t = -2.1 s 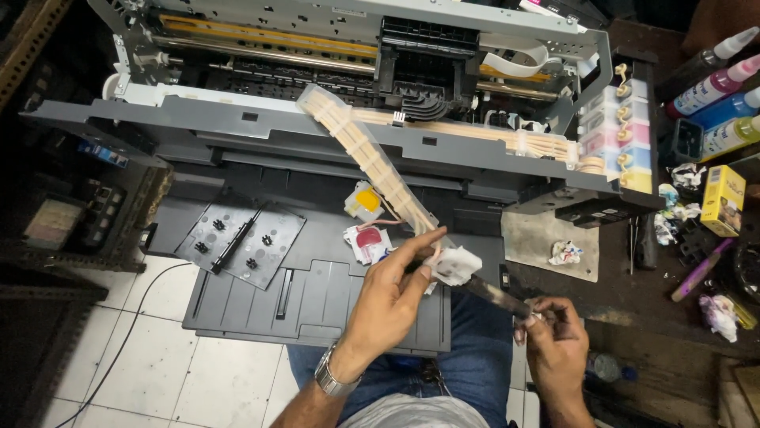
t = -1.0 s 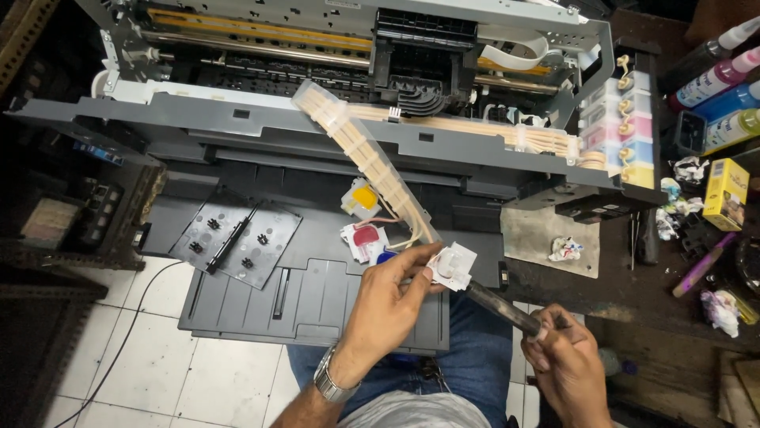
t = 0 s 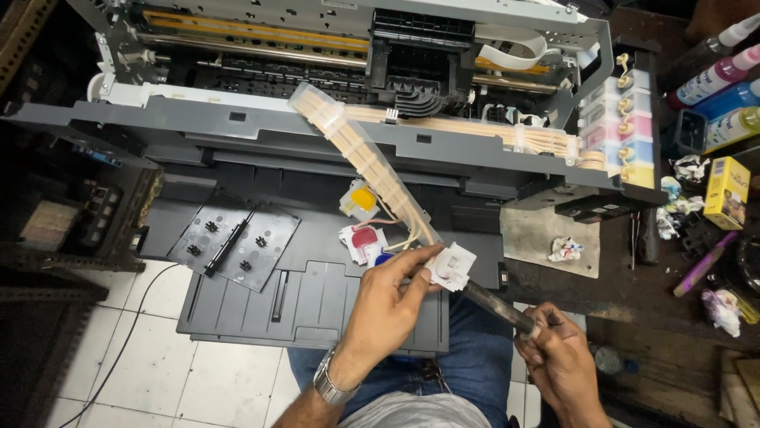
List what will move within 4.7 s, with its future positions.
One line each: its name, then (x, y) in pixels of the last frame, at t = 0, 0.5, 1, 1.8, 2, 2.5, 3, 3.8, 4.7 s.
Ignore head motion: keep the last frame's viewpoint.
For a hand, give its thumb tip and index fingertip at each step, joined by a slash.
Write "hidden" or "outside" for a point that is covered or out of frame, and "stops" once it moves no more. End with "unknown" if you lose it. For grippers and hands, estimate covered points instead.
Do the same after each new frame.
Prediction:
right hand: (529, 327)/(544, 331) (524, 325)/(542, 332) (524, 327)/(541, 332) (518, 324)/(535, 331) (517, 326)/(535, 334) (521, 328)/(530, 334) (517, 337)/(532, 345) (513, 335)/(528, 343) (512, 336)/(529, 349)

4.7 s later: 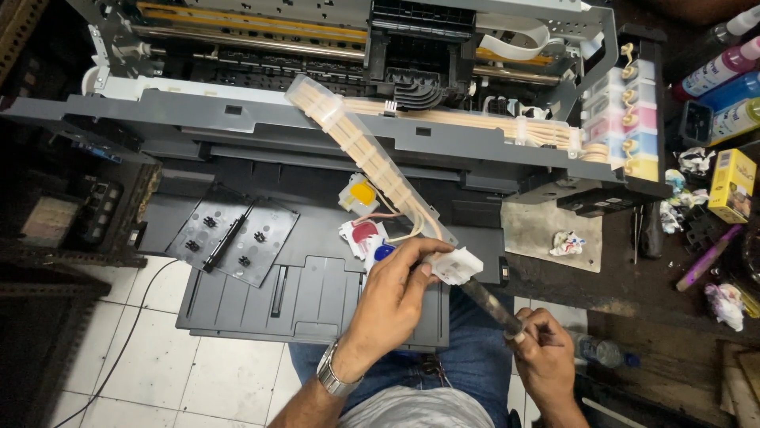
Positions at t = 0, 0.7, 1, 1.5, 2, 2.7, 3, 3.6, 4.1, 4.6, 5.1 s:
right hand: (513, 331)/(530, 344) (514, 327)/(530, 337) (513, 327)/(529, 337) (514, 329)/(530, 343) (514, 329)/(531, 342) (514, 328)/(531, 338) (520, 324)/(532, 326) (527, 334)/(543, 346) stops

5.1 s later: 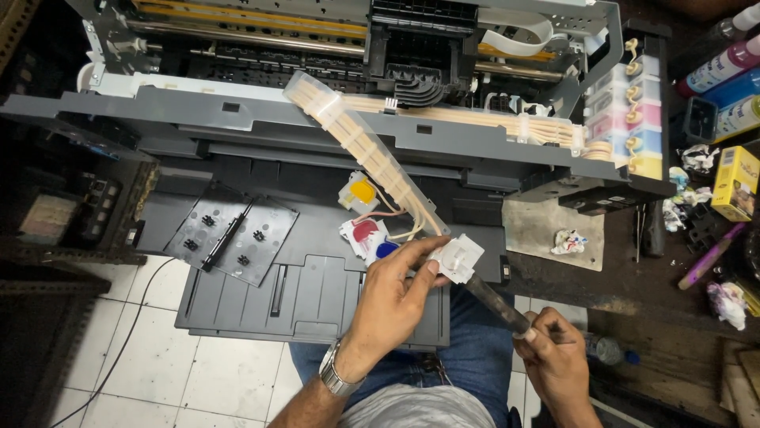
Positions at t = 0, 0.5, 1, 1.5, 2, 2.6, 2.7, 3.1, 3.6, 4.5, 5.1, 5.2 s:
right hand: (526, 332)/(540, 345) (527, 333)/(541, 346) (534, 324)/(551, 337) (527, 323)/(545, 336) (527, 325)/(544, 336) (526, 323)/(542, 337) (526, 323)/(542, 336) (526, 323)/(543, 337) (523, 324)/(539, 333) (521, 319)/(537, 327) (514, 317)/(527, 316) (513, 315)/(524, 304)

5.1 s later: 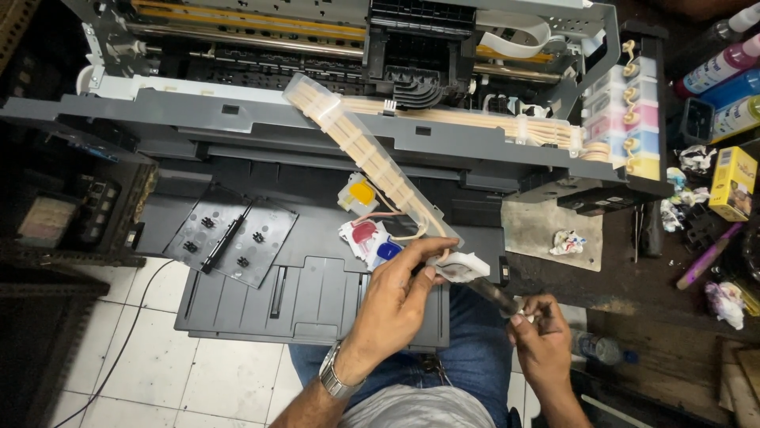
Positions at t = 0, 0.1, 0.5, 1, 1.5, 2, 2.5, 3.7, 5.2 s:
ink-stained syringe: (498, 297) (498, 297) (499, 299) (502, 302) (504, 303) (499, 301) (499, 301) (528, 299) (527, 298)
left hand: (435, 263)/(455, 243) (434, 264)/(455, 244) (435, 265)/(458, 245) (435, 271)/(461, 251) (435, 271)/(462, 251) (436, 269)/(457, 246) (435, 270)/(456, 241) (446, 273)/(448, 239) (447, 274)/(451, 242)
right hand: (513, 317)/(526, 316) (512, 315)/(523, 304) (506, 316)/(505, 303) (509, 319)/(505, 318) (513, 321)/(511, 324) (510, 317)/(506, 322) (513, 318)/(509, 324) (575, 317)/(599, 332) (571, 317)/(600, 336)

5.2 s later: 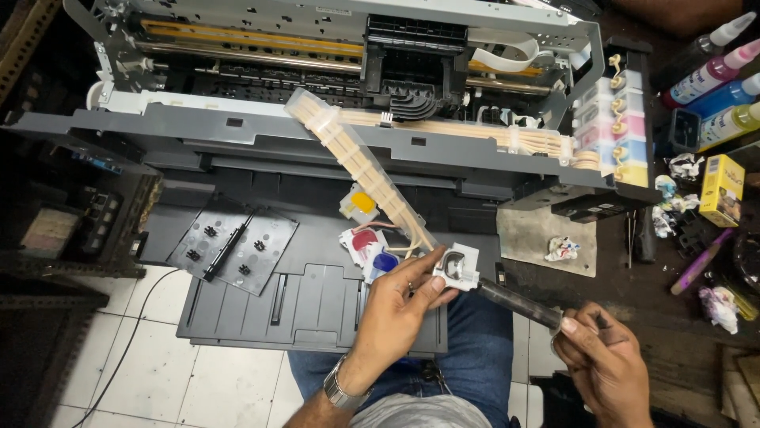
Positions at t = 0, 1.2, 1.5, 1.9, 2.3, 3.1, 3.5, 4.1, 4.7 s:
right hand: (565, 322)/(593, 341) (561, 324)/(588, 341) (564, 324)/(592, 343) (571, 329)/(602, 347) (570, 333)/(603, 352) (569, 332)/(607, 354) (570, 329)/(598, 347) (531, 326)/(538, 297) (561, 298)/(547, 318)

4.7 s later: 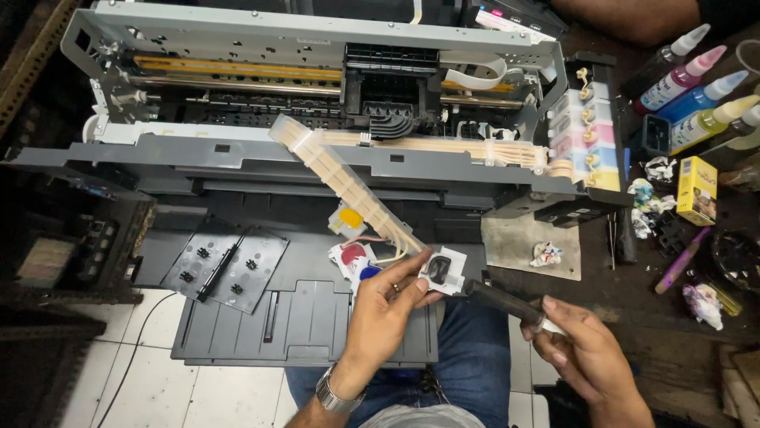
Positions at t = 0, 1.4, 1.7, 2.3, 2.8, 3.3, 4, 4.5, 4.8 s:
white ink damper with dark window: (443, 270) (440, 264) (439, 266) (437, 267) (437, 267) (436, 266) (435, 266) (426, 263) (418, 265)
ink-stained syringe: (511, 304) hidden hidden outside outside outside (685, 181) (627, 227) (608, 235)
left hand: (428, 282)/(431, 249) (425, 275)/(427, 243) (425, 279)/(426, 247) (422, 281)/(422, 247) (422, 280)/(422, 248) (422, 279)/(423, 247) (421, 279)/(422, 247) (403, 274)/(417, 252) (415, 288)/(412, 256)

